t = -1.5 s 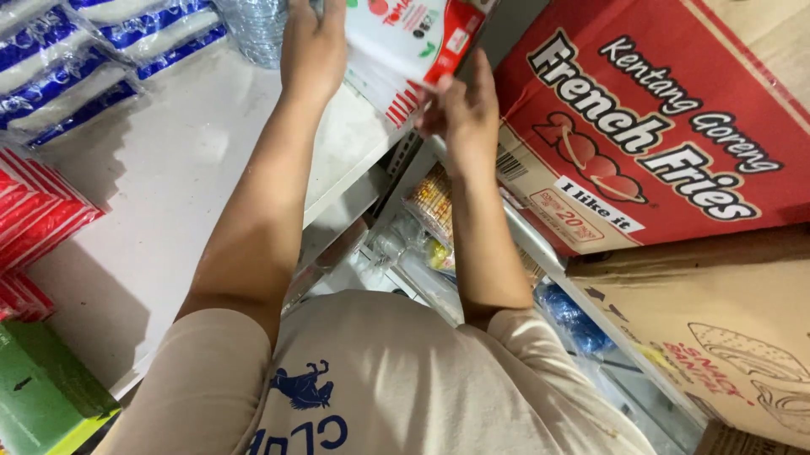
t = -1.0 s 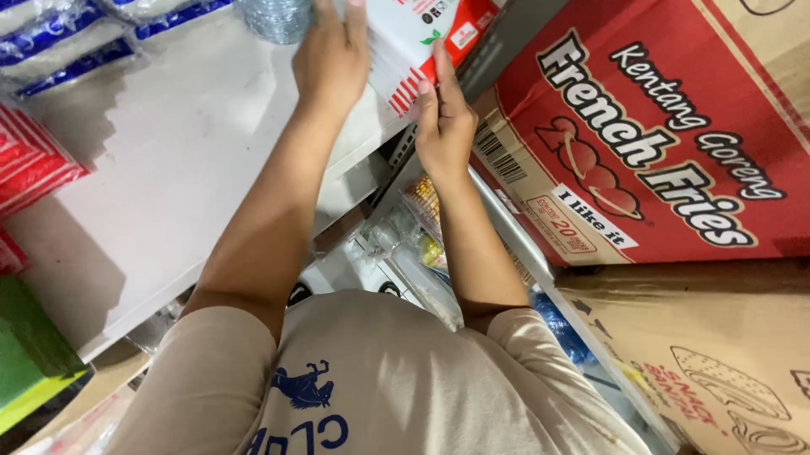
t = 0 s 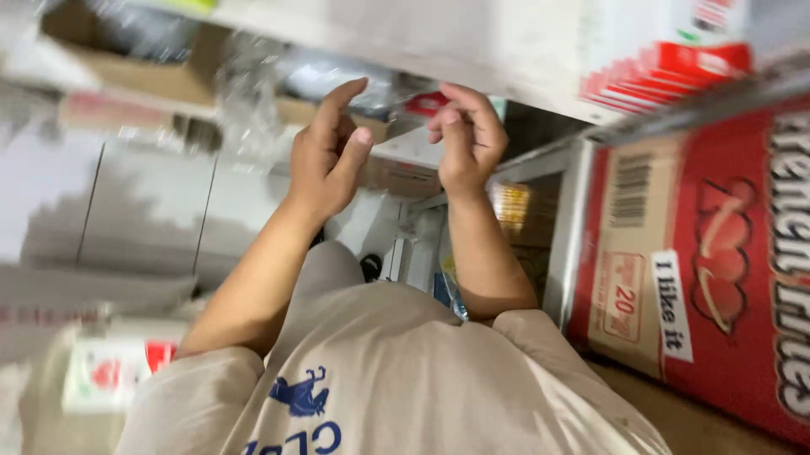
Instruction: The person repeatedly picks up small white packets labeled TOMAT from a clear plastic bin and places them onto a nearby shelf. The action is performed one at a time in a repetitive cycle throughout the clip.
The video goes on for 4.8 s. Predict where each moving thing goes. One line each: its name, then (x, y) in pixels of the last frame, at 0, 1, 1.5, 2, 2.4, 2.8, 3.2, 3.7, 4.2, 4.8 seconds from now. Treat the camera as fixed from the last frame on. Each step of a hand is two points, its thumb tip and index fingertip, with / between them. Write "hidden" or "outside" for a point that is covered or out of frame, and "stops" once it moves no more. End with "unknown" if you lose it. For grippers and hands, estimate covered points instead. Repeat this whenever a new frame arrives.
white and red TOMAT packet: (116, 375) (116, 375) (113, 376) outside outside outside outside outside (107, 376) (265, 155)
left hand: (369, 130)/(360, 84) outside (137, 407)/(138, 399) outside outside outside outside outside (97, 369)/outside (293, 161)/(222, 80)
right hand: (451, 111)/(447, 88) (133, 377)/(120, 374) (157, 371)/(133, 337) (122, 420)/(120, 413) outside outside outside outside (142, 329)/(53, 298) (323, 233)/(281, 132)

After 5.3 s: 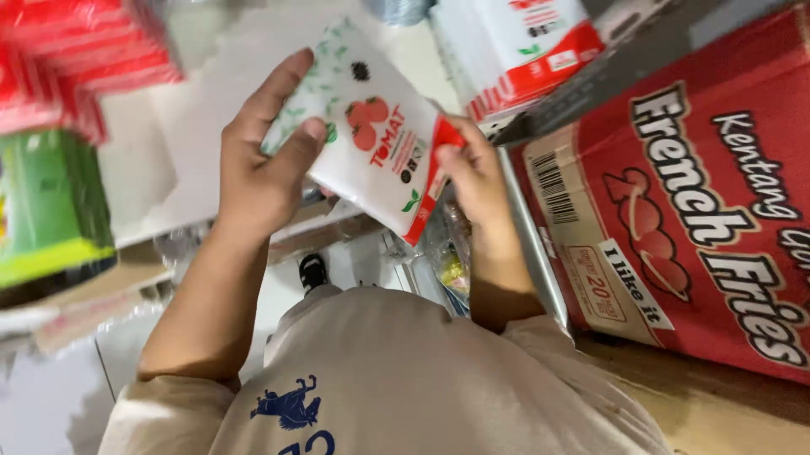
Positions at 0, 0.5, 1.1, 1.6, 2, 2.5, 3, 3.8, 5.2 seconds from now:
white and red TOMAT packet: (367, 133) (520, 20) (520, 2) outside (535, 31) (520, 68) stops
left hand: (323, 127)/(310, 63) outside outside (487, 6)/outside (430, 63)/outside (272, 285)/(270, 264) outside outside outside
right hand: (446, 153)/(440, 115) (586, 53)/(572, 29) (565, 52)/(579, 41) (514, 69)/(560, 48) (495, 99)/(542, 69) (398, 213)/(398, 187) (260, 398)/(243, 390) outside outside

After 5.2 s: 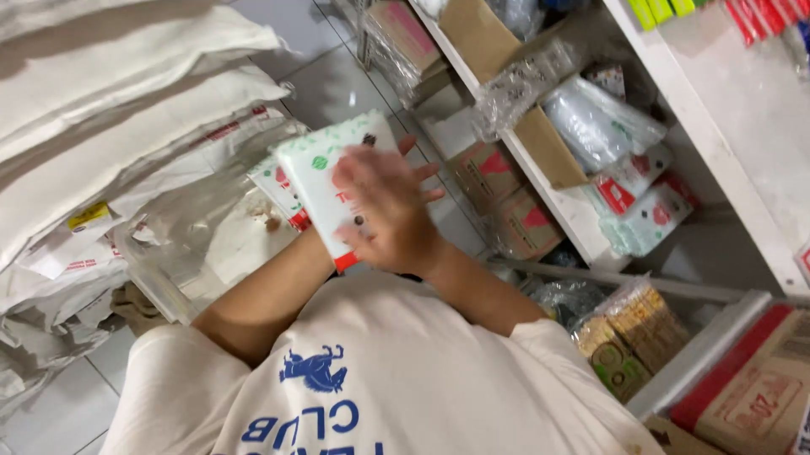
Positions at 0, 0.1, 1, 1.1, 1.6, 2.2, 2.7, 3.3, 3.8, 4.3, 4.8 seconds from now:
white and red TOMAT packet: (342, 187) (382, 174) (653, 145) (661, 154) (742, 158) outside outside outside outside outside outside
left hand: (351, 146)/(406, 143) (376, 145)/(428, 143) (621, 247)/(639, 172) (646, 253)/(682, 185) (674, 133)/(685, 55) outside outside outside outside outside outside
right hand: (337, 227)/(340, 170) (324, 249)/(317, 185) (633, 192)/(572, 135) (652, 194)/(592, 134) (715, 212)/(683, 134) (803, 165)/(793, 132) (802, 240)/(799, 236) outside outside outside outside

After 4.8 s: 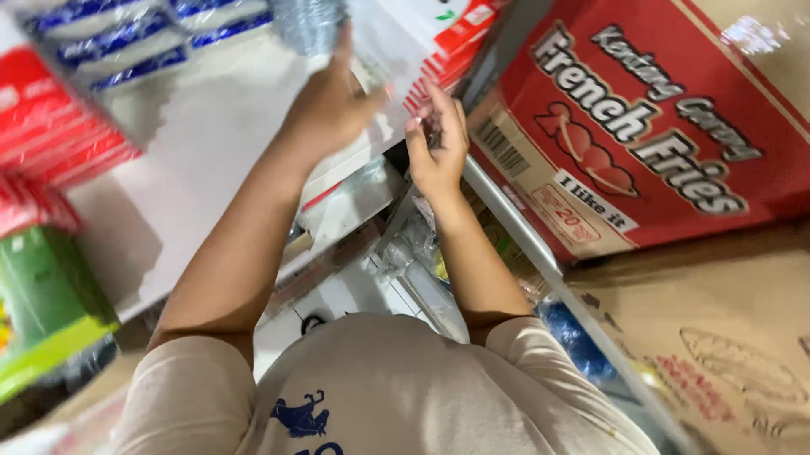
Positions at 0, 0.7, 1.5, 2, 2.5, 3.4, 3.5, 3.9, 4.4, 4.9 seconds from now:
left hand: (384, 96)/(337, 18) (302, 425)/(294, 418) outside outside outside outside outside outside outside outside/(419, 433)
right hand: (410, 116)/(427, 79) (340, 339)/(321, 333) outside outside outside outside outside outside outside outside/(272, 454)

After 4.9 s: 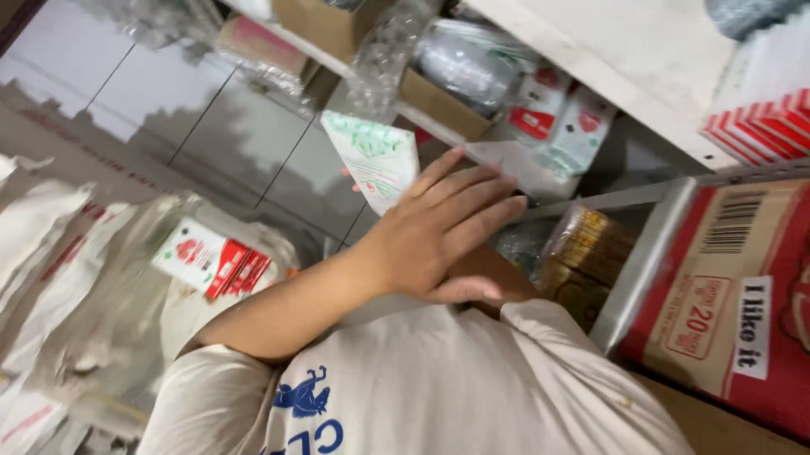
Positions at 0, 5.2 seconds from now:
white and red TOMAT packet: (377, 164) outside
left hand: (495, 279)/(501, 188) outside

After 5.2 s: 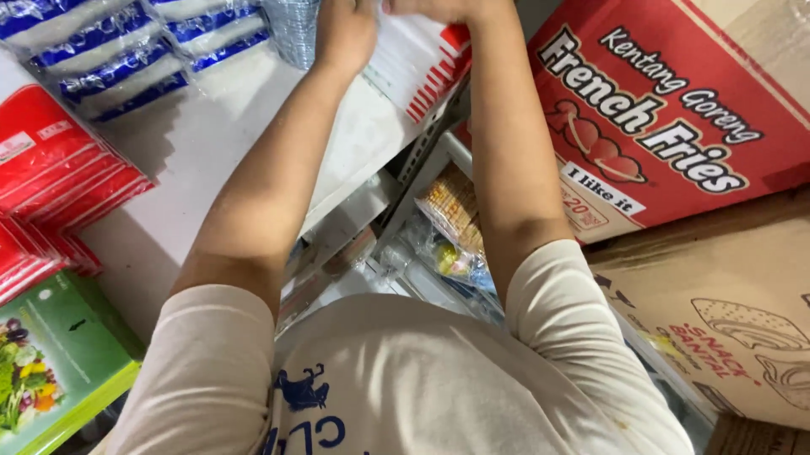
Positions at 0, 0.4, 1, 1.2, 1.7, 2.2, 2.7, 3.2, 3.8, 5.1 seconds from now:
white and red TOMAT packet: (424, 8) outside (477, 50) stops
white and red TOMAT packet: hidden hidden hidden outside outside outside outside outside outside (355, 380)
left hand: outside/(367, 1) (364, 13)/outside (311, 338)/(311, 319) (320, 451)/(322, 430) outside outside outside outside outside (489, 361)/(425, 325)

